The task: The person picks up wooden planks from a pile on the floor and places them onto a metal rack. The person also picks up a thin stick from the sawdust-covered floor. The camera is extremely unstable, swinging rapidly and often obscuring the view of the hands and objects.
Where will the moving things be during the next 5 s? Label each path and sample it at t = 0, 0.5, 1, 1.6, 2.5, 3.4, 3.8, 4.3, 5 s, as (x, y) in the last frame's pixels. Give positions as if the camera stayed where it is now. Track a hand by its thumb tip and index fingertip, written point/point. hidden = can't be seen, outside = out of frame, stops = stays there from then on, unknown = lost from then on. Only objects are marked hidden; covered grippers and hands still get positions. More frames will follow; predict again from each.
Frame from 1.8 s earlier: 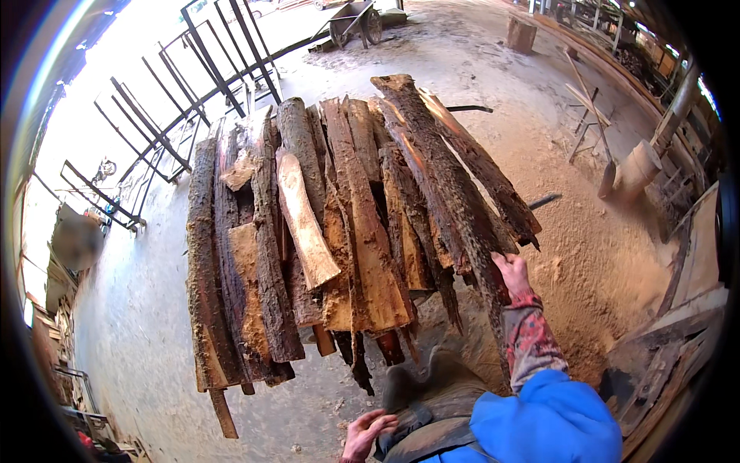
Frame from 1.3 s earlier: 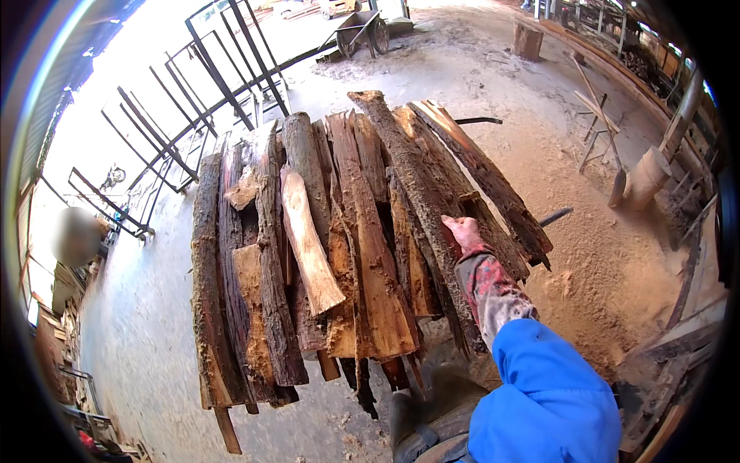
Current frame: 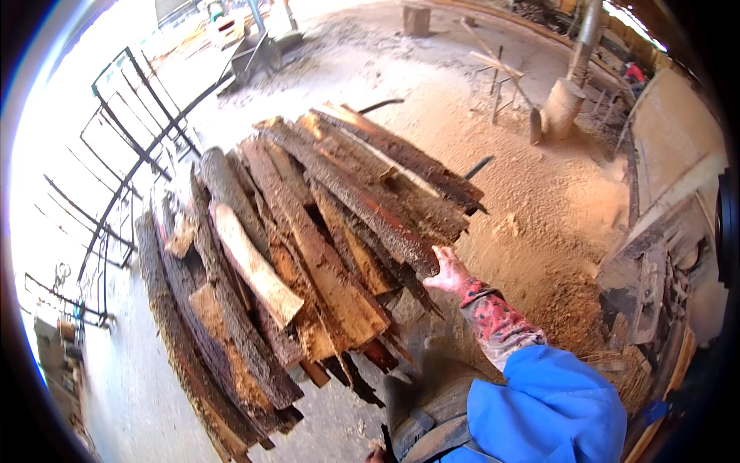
long rough bark slab: (353, 194) (372, 197) (372, 197) (372, 197) hidden hidden hidden hidden hidden
left hand: (381, 446)/(387, 453) (371, 432)/(380, 436) (361, 435)/(365, 437) (374, 440)/(373, 443) (370, 419)/(365, 425) (404, 446)/(400, 446) (426, 441)/(421, 442) (426, 456)/(423, 454) outside
right hand: (431, 282)/(441, 246) (460, 308)/(472, 290) (464, 387)/(470, 377) (489, 424)/(491, 425) outside outside outside outside outside

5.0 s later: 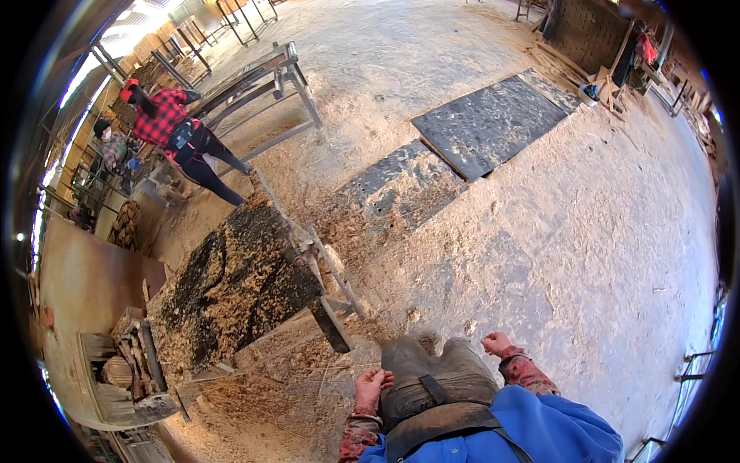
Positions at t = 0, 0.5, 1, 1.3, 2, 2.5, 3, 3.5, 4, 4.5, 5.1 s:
left hand: (380, 372)/(383, 371) (374, 279)/(377, 280) (372, 190)/(374, 193) (363, 202)/(365, 207) (343, 123)/(345, 128) (343, 92)/(345, 95) (342, 75)/(344, 77) (323, 54)/(325, 55) (325, 48)/(327, 49) (309, 43)/(310, 43) (295, 42)/(297, 42)
right hand: (482, 341)/(483, 344) (486, 290)/(486, 295) (491, 265)/(494, 270) (482, 169)/(483, 174) (446, 129)/(451, 134) (425, 81)/(427, 84) (395, 43)/(397, 46) (391, 48)/(394, 50) (358, 23)/(360, 25) (350, 20)/(352, 22) (334, 24)/(336, 24)

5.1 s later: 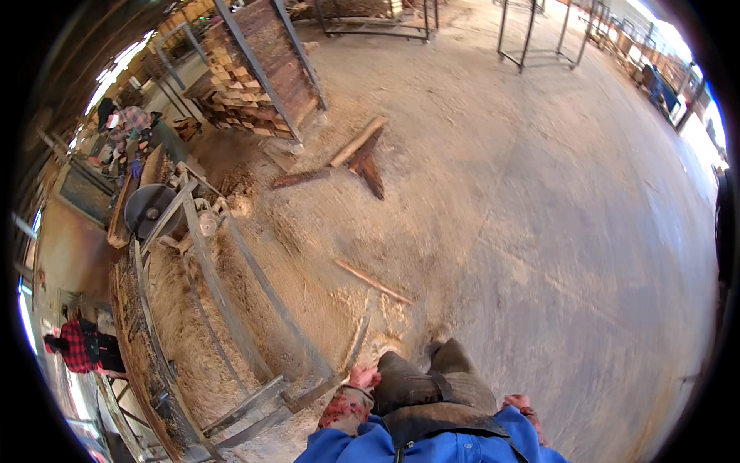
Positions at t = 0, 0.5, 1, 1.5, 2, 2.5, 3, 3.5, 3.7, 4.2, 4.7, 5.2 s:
thin pale wooden stick: (373, 282) (373, 282) (373, 282) (373, 282) (373, 282) (373, 282) (373, 282) (373, 282) (373, 282) (373, 282) (354, 262) (352, 257)
left hand: (375, 368)/(377, 372) (393, 331)/(394, 337) (364, 226)/(367, 228) (398, 250)/(404, 253) (434, 227)/(436, 232) (378, 216)/(383, 215) (399, 207)/(401, 208) (392, 244)/(395, 245) (388, 263)/(390, 267) (373, 290)/(369, 300) (366, 272)/(362, 277) (364, 266)/(359, 276)
right hand: (507, 397)/(504, 402) (514, 251)/(512, 255) (511, 245)/(511, 250) (467, 154)/(470, 158) (411, 131)/(414, 132) (422, 128)/(426, 130) (382, 143)/(384, 143) (379, 159)/(381, 157) (376, 165)/(377, 163) (373, 160)/(373, 157) (365, 167)/(357, 163) (363, 168)/(351, 165)

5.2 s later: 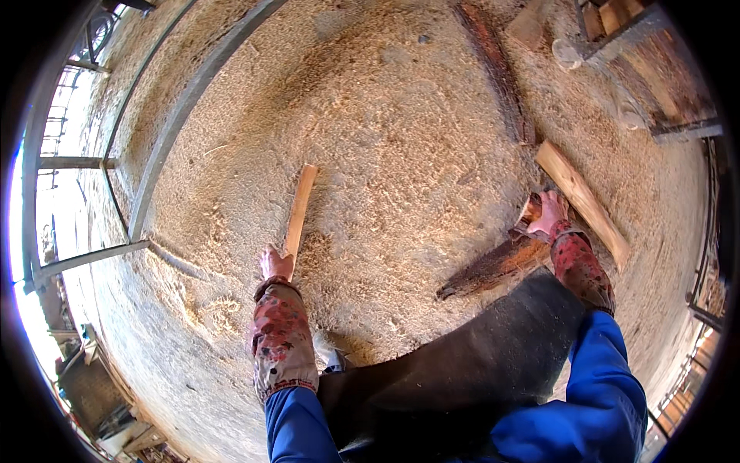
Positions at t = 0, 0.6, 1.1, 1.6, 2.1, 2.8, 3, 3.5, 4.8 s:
thin pale wooden stick: (294, 234) (307, 229) (374, 237) (410, 274) (420, 163) (423, 163) (422, 162) (415, 296) (422, 311)
dark brown bark slab: (547, 218) (555, 233) (457, 196) (424, 233) (410, 249) (414, 253) (414, 254) (415, 247) (422, 238)
short grey-brown bark piece: hidden (548, 211) (548, 211) (548, 211) (548, 211) (536, 226) (542, 231) (539, 238) (451, 282)
left hand: (290, 254)/(272, 245) (299, 246)/(292, 235) (367, 221)/(370, 217) (403, 239)/(410, 236) (412, 252)/(405, 242) (415, 255)/(408, 245) (417, 255)/(411, 247) (413, 242)/(407, 235) (424, 255)/(415, 246)
right hand: (536, 231)/(545, 195) (553, 240)/(563, 224) (457, 149)/(458, 154) (422, 202)/(431, 203) (494, 228)/(499, 213) (541, 228)/(534, 207) (545, 236)/(543, 221) (544, 248)/(546, 236) (566, 211)/(581, 183)

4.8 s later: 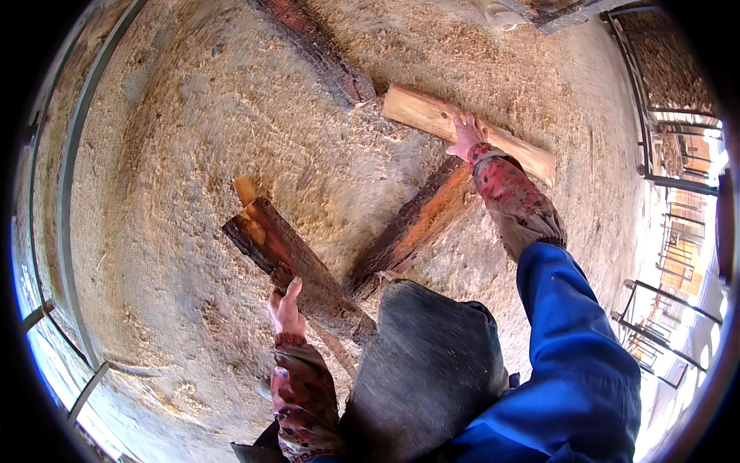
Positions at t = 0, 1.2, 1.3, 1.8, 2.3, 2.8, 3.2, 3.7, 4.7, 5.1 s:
dark brown bark slab: (291, 263) (242, 262) (237, 261) (243, 259) (256, 276) (256, 272) (259, 272) (255, 273) stops
pale slab with bark-covered back: (468, 132) (244, 235) (244, 237) (262, 242) (282, 270) (279, 262) (280, 265) (275, 267) (268, 266) (267, 271)
reddish bark slab: (316, 44) (316, 44) (316, 44) (316, 44) (303, 42) (311, 42) (292, 44) (273, 229) (291, 259) (278, 255)
left hand: (298, 281)/(288, 274) (263, 272)/(265, 268) (258, 271)/(265, 269) (287, 263)/(284, 261) (291, 282)/(284, 286) (299, 281)/(293, 278) (300, 280)/(294, 277) (278, 280)/(293, 280) (300, 276)/(299, 284) (296, 275)/(296, 294)
right hand: (450, 150)/(456, 111) (208, 174)/(232, 169) (208, 173)/(230, 169) (228, 185)/(245, 183) (360, 109)/(373, 89) (352, 114)/(379, 79) (323, 109)/(330, 104) (374, 304)/(367, 283) (387, 335)/(402, 322) (328, 279)/(331, 261)

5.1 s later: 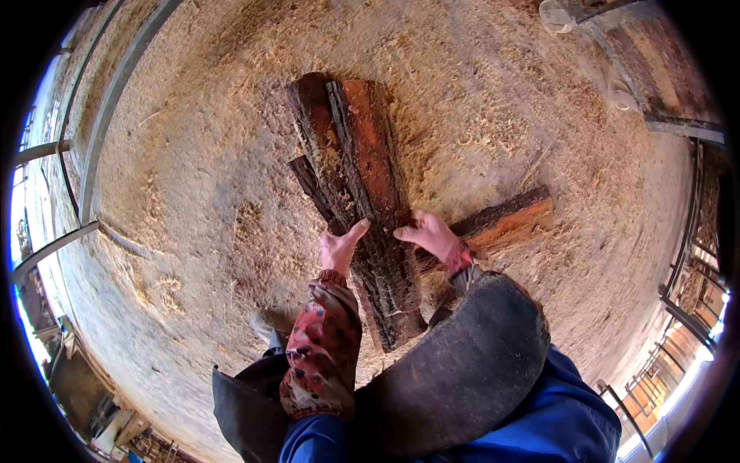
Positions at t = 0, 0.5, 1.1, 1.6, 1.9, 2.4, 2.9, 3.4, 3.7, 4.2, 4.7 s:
dark brown bark slab: (320, 200) (325, 208) (320, 198) (321, 194) (309, 186) (207, 149) (152, 241) outside outside outside outside
pale slab with bark-covered back: (341, 203) (337, 203) (336, 201) (340, 200) (323, 191) (232, 160) (170, 240) outside outside outside outside
reddish bark slab: (373, 191) (380, 201) (371, 209) (352, 217) (329, 210) (187, 186) (84, 290) outside outside hidden hidden
tapered orange and dark bark slab: (491, 229) (491, 229) (481, 237) (465, 268) (468, 264) (485, 274) (449, 255) (391, 426) outside hidden hidden
left hand: (365, 221)/(351, 239) (338, 220)/(344, 219) (367, 224)/(354, 222) (365, 225)/(357, 220) (354, 219)/(349, 214) (250, 179)/(246, 167) (175, 304)/(150, 274) outside outside outside unknown
right hand: (397, 239)/(401, 225) (402, 252)/(397, 236) (480, 236)/(483, 206) (498, 270)/(506, 257) (504, 286)/(506, 278) (496, 289)/(500, 283) (493, 291)/(499, 280) (512, 400)/(524, 375) outside (127, 461)/(119, 447) (57, 356)/(55, 341)

